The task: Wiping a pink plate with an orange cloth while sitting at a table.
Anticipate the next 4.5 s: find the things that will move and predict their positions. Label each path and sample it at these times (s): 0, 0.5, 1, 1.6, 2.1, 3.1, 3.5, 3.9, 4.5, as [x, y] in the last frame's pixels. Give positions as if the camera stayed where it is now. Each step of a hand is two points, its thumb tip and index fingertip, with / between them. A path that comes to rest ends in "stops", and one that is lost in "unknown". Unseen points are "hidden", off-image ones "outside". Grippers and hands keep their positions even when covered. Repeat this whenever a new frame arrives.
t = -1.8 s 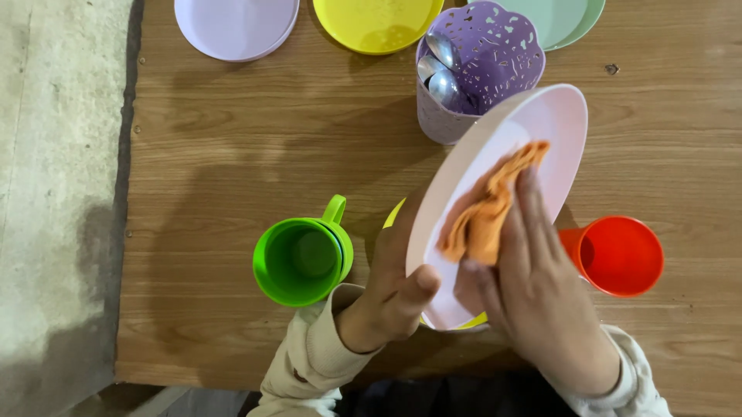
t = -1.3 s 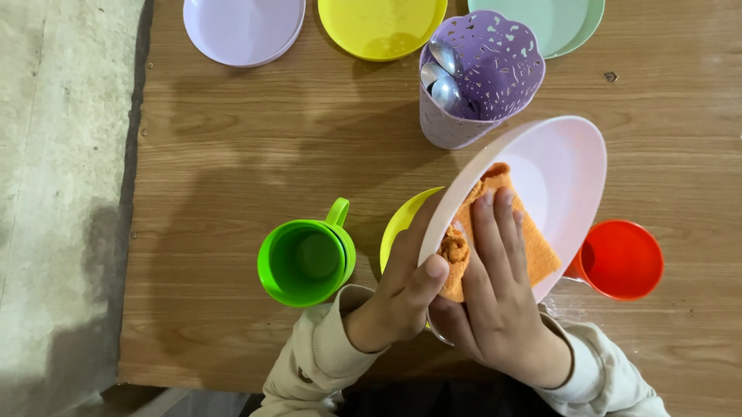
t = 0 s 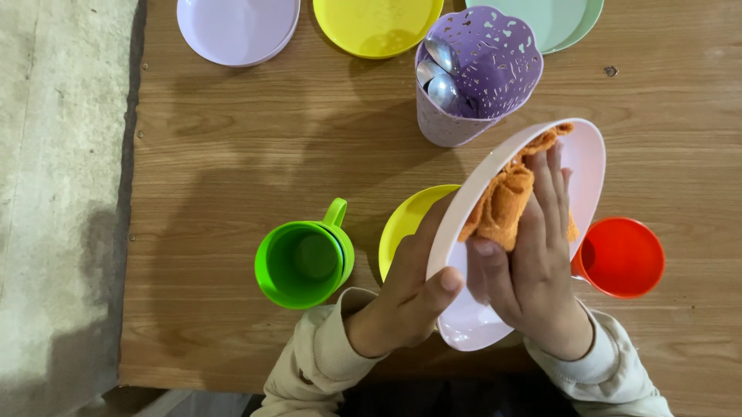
orange cloth: [510, 195] [492, 230] [507, 208] [515, 198] [494, 235] [508, 217] [501, 230] [501, 236] [498, 250]
left hand: [459, 276]/[483, 193] [443, 264]/[466, 189] [447, 276]/[474, 191] [449, 279]/[478, 194] [439, 268]/[465, 192] [448, 280]/[479, 196] [445, 283]/[473, 195] [447, 280]/[477, 197] [445, 275]/[476, 195]
right hand: [481, 239]/[509, 173] [432, 292]/[459, 220] [465, 259]/[500, 188] [486, 241]/[521, 171] [436, 298]/[464, 225] [468, 268]/[503, 192] [446, 287]/[489, 212] [447, 291]/[479, 216] [430, 297]/[460, 237]

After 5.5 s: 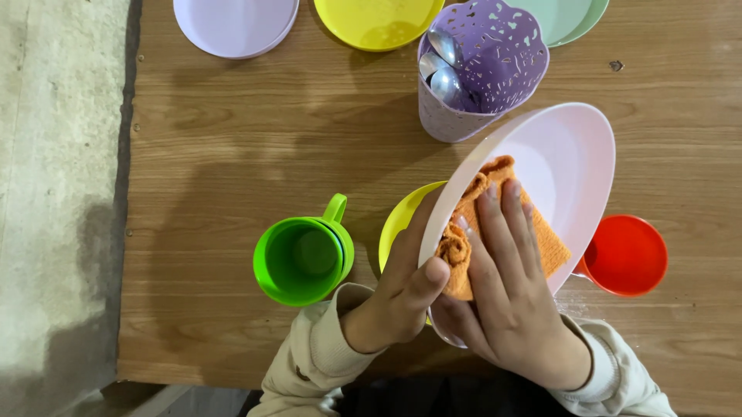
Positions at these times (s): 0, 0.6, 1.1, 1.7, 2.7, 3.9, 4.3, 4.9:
pink plastic plate: [517, 220] [529, 236] [528, 228] [528, 218] [526, 217] [523, 213] [524, 216] [526, 228]
orange cloth: [494, 232] [515, 206] [505, 215] [501, 245] [503, 219] [500, 232] [502, 228] [518, 207]
left hand: [444, 265]/[467, 186] [459, 278]/[485, 192] [456, 273]/[480, 190] [446, 273]/[469, 191] [446, 275]/[471, 189] [440, 282]/[465, 190] [442, 285]/[464, 192] [447, 297]/[478, 195]
right hand: [434, 294]/[463, 218] [469, 260]/[517, 182] [463, 274]/[504, 192] [436, 314]/[465, 232] [462, 285]/[494, 201] [459, 303]/[477, 223] [456, 297]/[489, 213] [474, 269]/[521, 186]

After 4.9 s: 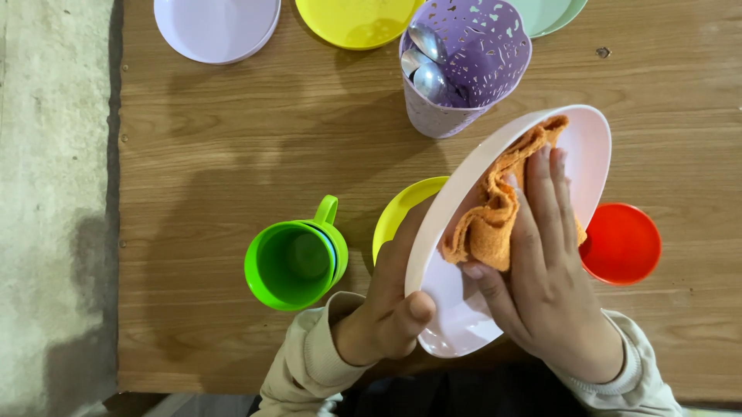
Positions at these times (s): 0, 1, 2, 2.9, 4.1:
pink plastic plate: [507, 227] [509, 227] [487, 219] [496, 228] [507, 238]
orange cloth: [503, 204] [484, 260] [521, 210] [492, 228] [491, 245]
left hand: [429, 301]/[461, 195] [430, 293]/[462, 195] [438, 311]/[445, 197] [457, 296]/[464, 195] [452, 294]/[469, 201]
right hand: [463, 267]/[505, 183] [423, 327]/[436, 251] [490, 227]/[544, 179] [485, 250]/[514, 172] [454, 277]/[476, 208]

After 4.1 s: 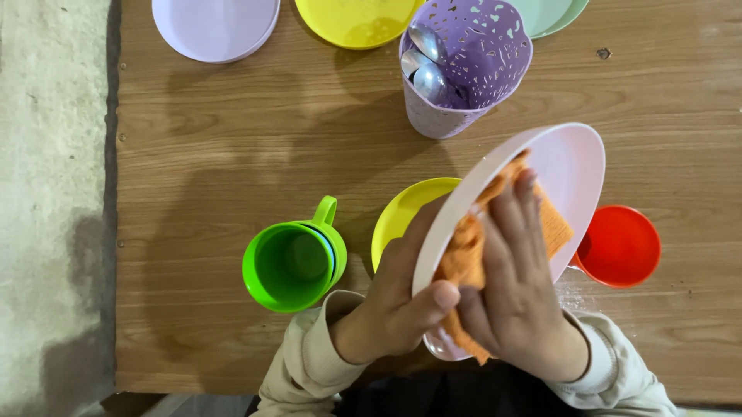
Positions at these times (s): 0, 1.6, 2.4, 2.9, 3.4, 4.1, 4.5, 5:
pink plastic plate: [508, 236] [482, 265] [498, 257] [506, 252] [490, 261] [474, 247] [467, 236] [474, 250]
orange cloth: [492, 243] [530, 315] [514, 256] [522, 240] [525, 243] [529, 253] [525, 259] [534, 271]
left hand: [453, 293]/[470, 200] [483, 329]/[505, 317] [505, 336]/[539, 316] [510, 350]/[544, 329] [493, 325]/[501, 308] [487, 303]/[488, 293] [483, 302]/[488, 286] [485, 312]/[491, 290]
right hand: [454, 276]/[477, 206] [553, 336]/[537, 260] [496, 277]/[483, 202] [513, 260]/[498, 177] [517, 239]/[508, 164] [528, 244]/[523, 177] [524, 272]/[501, 197] [530, 301]/[498, 218]

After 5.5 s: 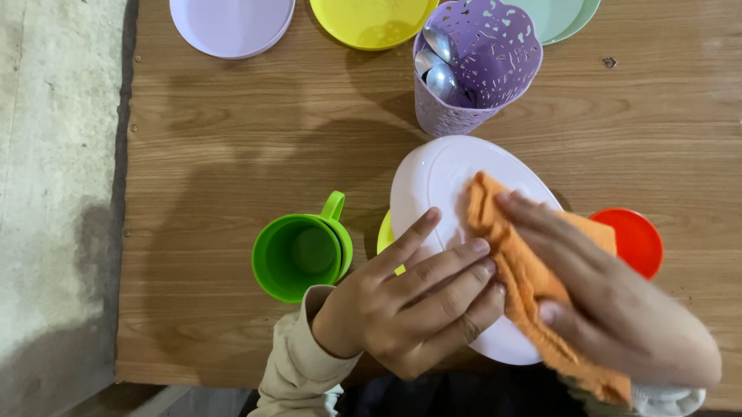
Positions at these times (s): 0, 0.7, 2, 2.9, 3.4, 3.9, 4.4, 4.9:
pink plastic plate: [483, 249] [497, 277] [486, 253] [497, 267] [500, 271] [495, 264] [497, 275] [500, 276]
orange cloth: [543, 278] [531, 273] [536, 273] [537, 270] [542, 270] [543, 258] [542, 271] [539, 271]
left hand: [492, 310]/[501, 287] [506, 341]/[515, 324] [487, 302]/[499, 290] [504, 315]/[511, 302] [507, 320]/[517, 307] stops
right hand: [532, 301]/[511, 213] [524, 303]/[497, 215] [534, 306]/[510, 219] [548, 297]/[496, 236] [545, 322]/[505, 231] [550, 274]/[514, 200] [541, 313]/[504, 233] [529, 320]/[500, 229]

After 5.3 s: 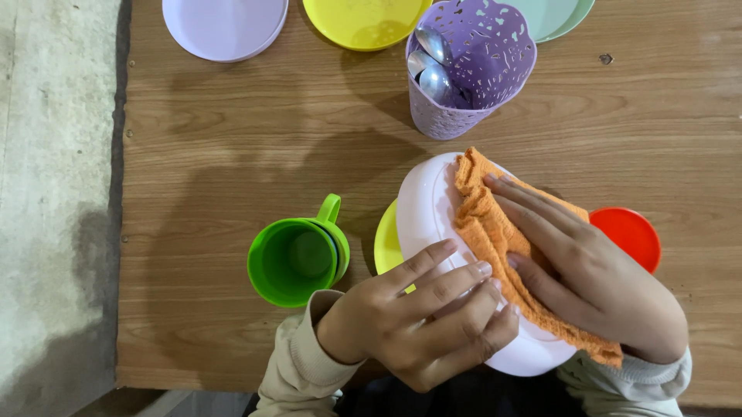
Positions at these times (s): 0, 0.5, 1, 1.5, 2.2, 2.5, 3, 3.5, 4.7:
pink plastic plate: [489, 264] [500, 279] [507, 297] [496, 280] [485, 267] [482, 264] [490, 277] [507, 295] [471, 253]
orange cloth: [526, 250] [533, 257] [529, 274] [529, 265] [531, 259] [528, 247] [524, 266] [532, 258] [534, 264]
left hand: [503, 314]/[508, 306] [508, 334]/[517, 324] [514, 341]/[527, 334] [507, 320]/[513, 311] [493, 309]/[503, 303] [499, 317]/[506, 312] [505, 328]/[516, 315] [517, 353]/[524, 339] [485, 297]/[497, 289]
right hand: [515, 268]/[493, 204] [523, 281]/[495, 213] [528, 306]/[482, 235] [525, 283]/[495, 213] [521, 308]/[499, 208] [535, 271]/[496, 209] [546, 340]/[490, 244] [536, 281]/[498, 213] [536, 286]/[505, 218]

